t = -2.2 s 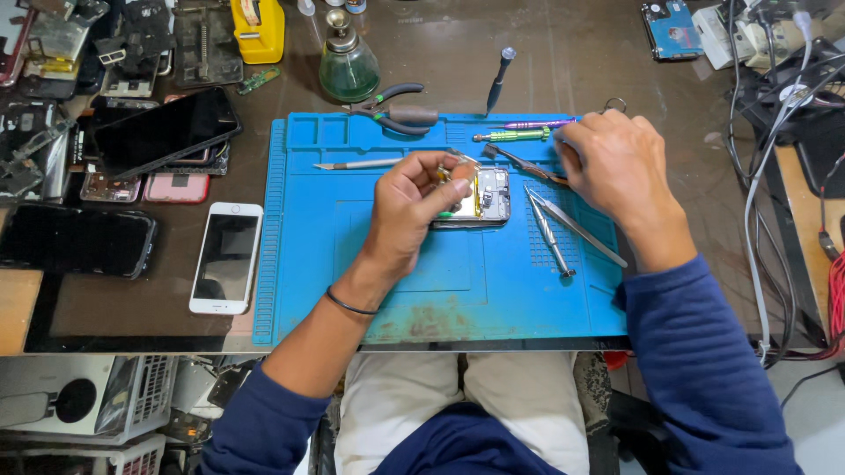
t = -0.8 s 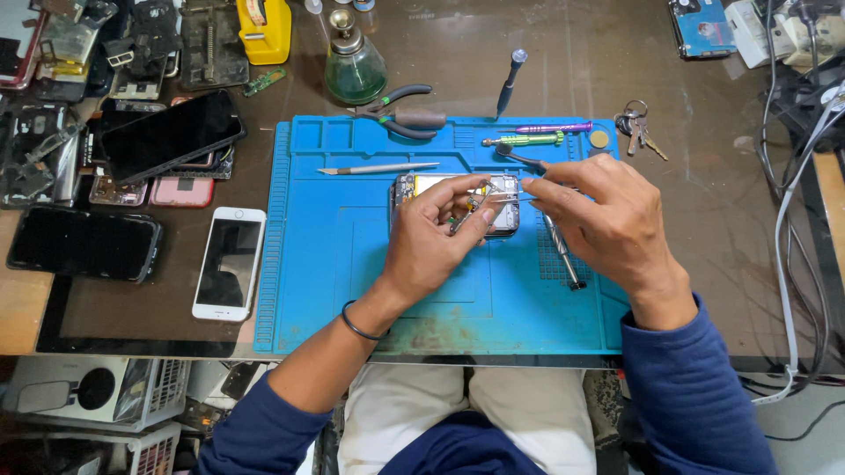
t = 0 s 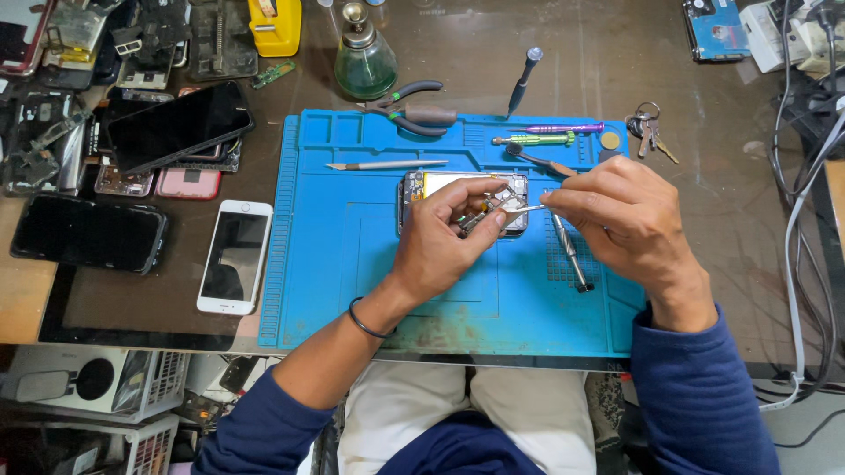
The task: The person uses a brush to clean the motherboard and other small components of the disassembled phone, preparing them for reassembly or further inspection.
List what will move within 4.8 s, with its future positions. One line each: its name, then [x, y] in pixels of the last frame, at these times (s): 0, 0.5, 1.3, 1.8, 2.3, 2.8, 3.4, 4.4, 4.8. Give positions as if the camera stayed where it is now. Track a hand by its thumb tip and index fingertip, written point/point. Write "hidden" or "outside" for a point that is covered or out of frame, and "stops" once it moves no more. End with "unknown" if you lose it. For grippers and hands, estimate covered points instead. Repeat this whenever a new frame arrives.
phone motherboard with metal shields: [487, 210] [485, 207] [488, 206] [492, 206] [497, 201] [504, 203] [481, 193] [479, 184] [479, 183]
metal tweezers: [541, 207] [540, 200] [535, 205] [536, 206] [544, 205] [548, 213] [566, 222] [656, 189] [654, 188]
small copper and silver foil sticker: hidden hidden [512, 208] [514, 209] [516, 207] [524, 222] [544, 232] [618, 174] [618, 175]
left hand: [503, 221]/[505, 186] [503, 220]/[503, 190] [504, 226]/[506, 186] [505, 229]/[507, 185] [503, 229]/[508, 184] [507, 229]/[514, 186] [486, 211]/[489, 170] [480, 203]/[478, 159] [480, 202]/[478, 160]
right hand: [555, 203]/[547, 210] [558, 206]/[548, 197] [555, 210]/[543, 208] [552, 210]/[544, 207] [558, 211]/[548, 203] [561, 217]/[550, 215] [576, 218]/[569, 219] [654, 195]/[650, 191] [660, 204]/[657, 174]

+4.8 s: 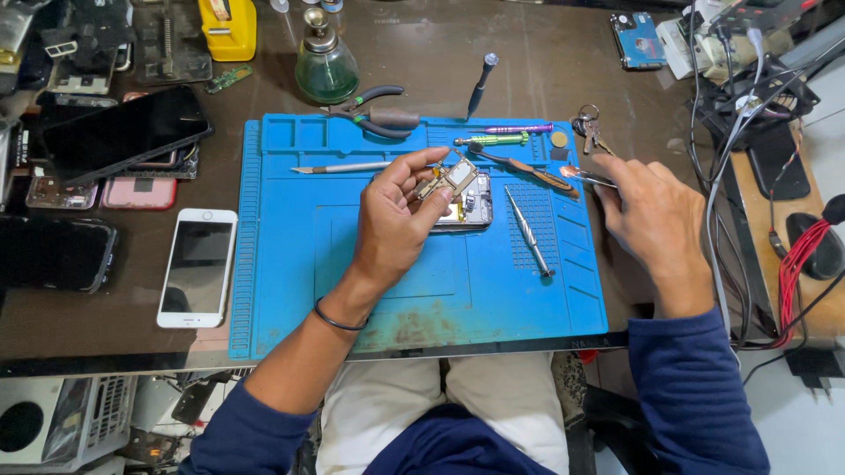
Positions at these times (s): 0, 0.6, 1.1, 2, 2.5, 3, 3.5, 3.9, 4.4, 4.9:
phone motherboard with metal shields: [449, 181] [451, 193] [451, 196] [458, 202] stops
metal tweezers: [601, 182] [524, 167] [505, 187] [502, 197] [505, 195] [500, 200] [499, 201] [502, 200] [498, 203] [507, 197]
left hand: [451, 199]/[447, 159] [458, 210]/[460, 170] [463, 217]/[465, 175] [470, 216]/[471, 181] stops
right hand: [607, 196]/[602, 169] [538, 179]/[534, 168] [521, 192]/[513, 191] [520, 200]/[510, 201] [524, 199]/[514, 201] [517, 206]/[508, 204] [518, 205]/[507, 206] [518, 206]/[509, 204] [516, 207]/[507, 207] [524, 203]/[512, 201]

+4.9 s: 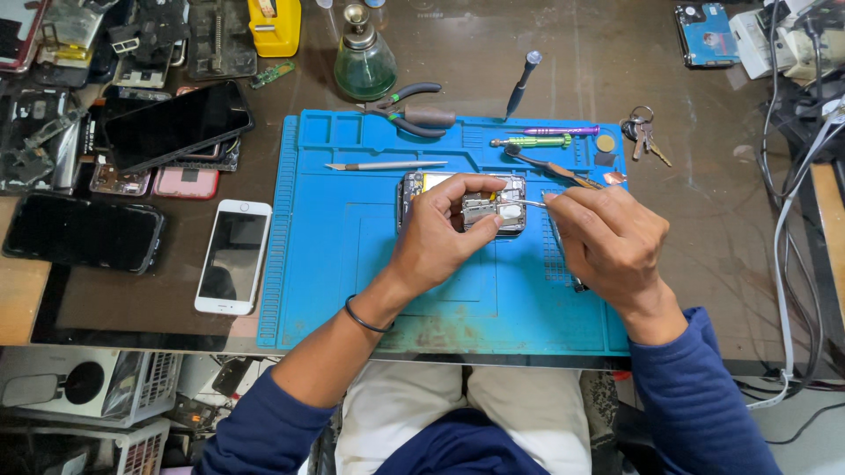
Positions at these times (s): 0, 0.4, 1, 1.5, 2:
left hand: [503, 227]/[507, 188] [503, 227]/[507, 188] [505, 228]/[508, 189] [504, 227]/[508, 189] [497, 226]/[512, 212]

